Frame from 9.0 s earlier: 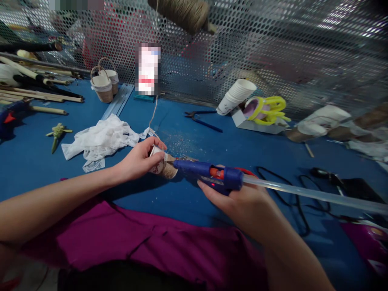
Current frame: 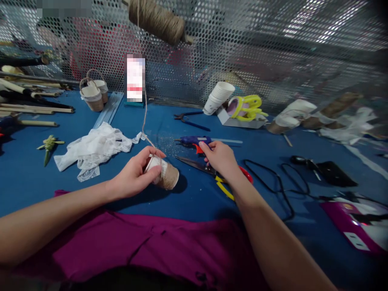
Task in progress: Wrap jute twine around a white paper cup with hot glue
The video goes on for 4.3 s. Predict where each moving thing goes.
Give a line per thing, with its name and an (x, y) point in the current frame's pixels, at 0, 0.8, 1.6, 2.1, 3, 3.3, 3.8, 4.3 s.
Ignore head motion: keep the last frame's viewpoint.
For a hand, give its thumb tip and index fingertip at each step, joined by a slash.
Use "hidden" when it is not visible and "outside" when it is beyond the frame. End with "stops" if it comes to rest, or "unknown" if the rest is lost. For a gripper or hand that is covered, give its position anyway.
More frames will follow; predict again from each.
twine-wrapped white paper cup: (164, 174) (167, 180) stops
jute twine strand: (145, 118) (143, 124) (158, 116) (154, 116) (159, 116) stops
left hand: (162, 167)/(163, 159) (168, 178)/(171, 156) (168, 171)/(171, 157) (169, 174)/(172, 157) (169, 179)/(174, 159) (169, 188)/(176, 161) (167, 186)/(175, 163) (166, 186)/(176, 165)
right hand: (201, 142)/(203, 149) (167, 167)/(169, 170) (172, 163)/(175, 165) (172, 165)/(174, 166) (174, 162)/(175, 169) (176, 161)/(180, 168) stops

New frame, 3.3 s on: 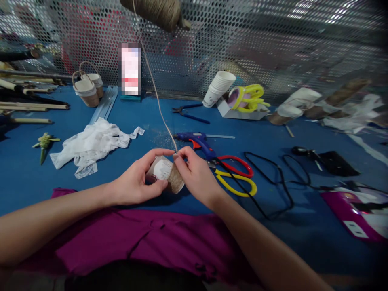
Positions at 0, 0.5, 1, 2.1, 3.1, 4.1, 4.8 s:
twine-wrapped white paper cup: (167, 174) (166, 174) (166, 174) (162, 171) (161, 172) (163, 167) (162, 163)
blue hot glue gun: (196, 140) (196, 140) (196, 140) (196, 140) (196, 140) (207, 127) (212, 142)
jute twine strand: (159, 109) (157, 109) (156, 110) (149, 111) (150, 111) (143, 110) (137, 113)
left hand: (167, 183)/(174, 155) (165, 181)/(173, 158) (164, 181)/(174, 159) (166, 176)/(169, 156) (167, 176)/(163, 165) (163, 166)/(164, 158) (162, 163)/(157, 162)
right hand: (174, 155)/(178, 162) (175, 155)/(178, 163) (175, 156)/(177, 162) (170, 161)/(172, 166) (168, 161)/(171, 166) (205, 143)/(207, 138) (198, 159)/(195, 159)

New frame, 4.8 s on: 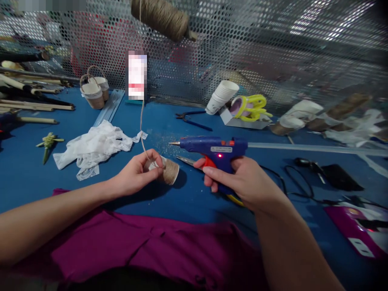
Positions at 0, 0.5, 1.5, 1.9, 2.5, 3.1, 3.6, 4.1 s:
blue hot glue gun: (216, 150) (211, 165) (209, 170) (210, 169) (209, 171) (210, 171) (209, 168) (209, 165)
right hand: (201, 167)/(198, 166) (196, 178)/(221, 194) (208, 181)/(197, 185) (211, 182)/(198, 183) (211, 181)/(198, 183) (215, 176)/(198, 184) unknown

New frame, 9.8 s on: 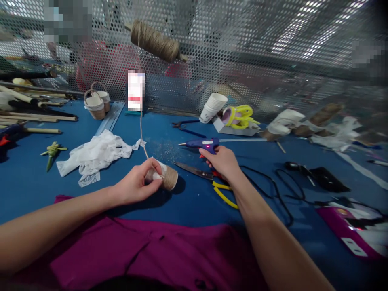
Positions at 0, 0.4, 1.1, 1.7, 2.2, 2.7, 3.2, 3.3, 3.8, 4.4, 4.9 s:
twine-wrapped white paper cup: (163, 175) (163, 177) (167, 181) (169, 184) (169, 184) (169, 187) (170, 186) (170, 182) (168, 180) (166, 176) (161, 176)
jute twine strand: (141, 124) (143, 127) (159, 122) (165, 118) (166, 118) (162, 119) (162, 117) (162, 116) (162, 117) (159, 119) (157, 119)
left hand: (161, 180)/(159, 175) (162, 181)/(163, 164) (165, 187)/(169, 165) (165, 190)/(171, 167) (165, 191)/(171, 169) (165, 194)/(171, 171) (165, 197)/(173, 170) (166, 191)/(171, 166) (149, 154)/(151, 158) (167, 183)/(167, 178) (165, 183)/(166, 176)
right hand: (201, 148)/(205, 154) (172, 165)/(173, 160) (173, 166)/(175, 168) (173, 166)/(175, 169) (172, 166)/(174, 170) (172, 168)/(173, 172) (173, 167)/(171, 169) (173, 168)/(172, 168) (174, 168)/(176, 165) (170, 173)/(172, 166) (174, 167)/(177, 161)

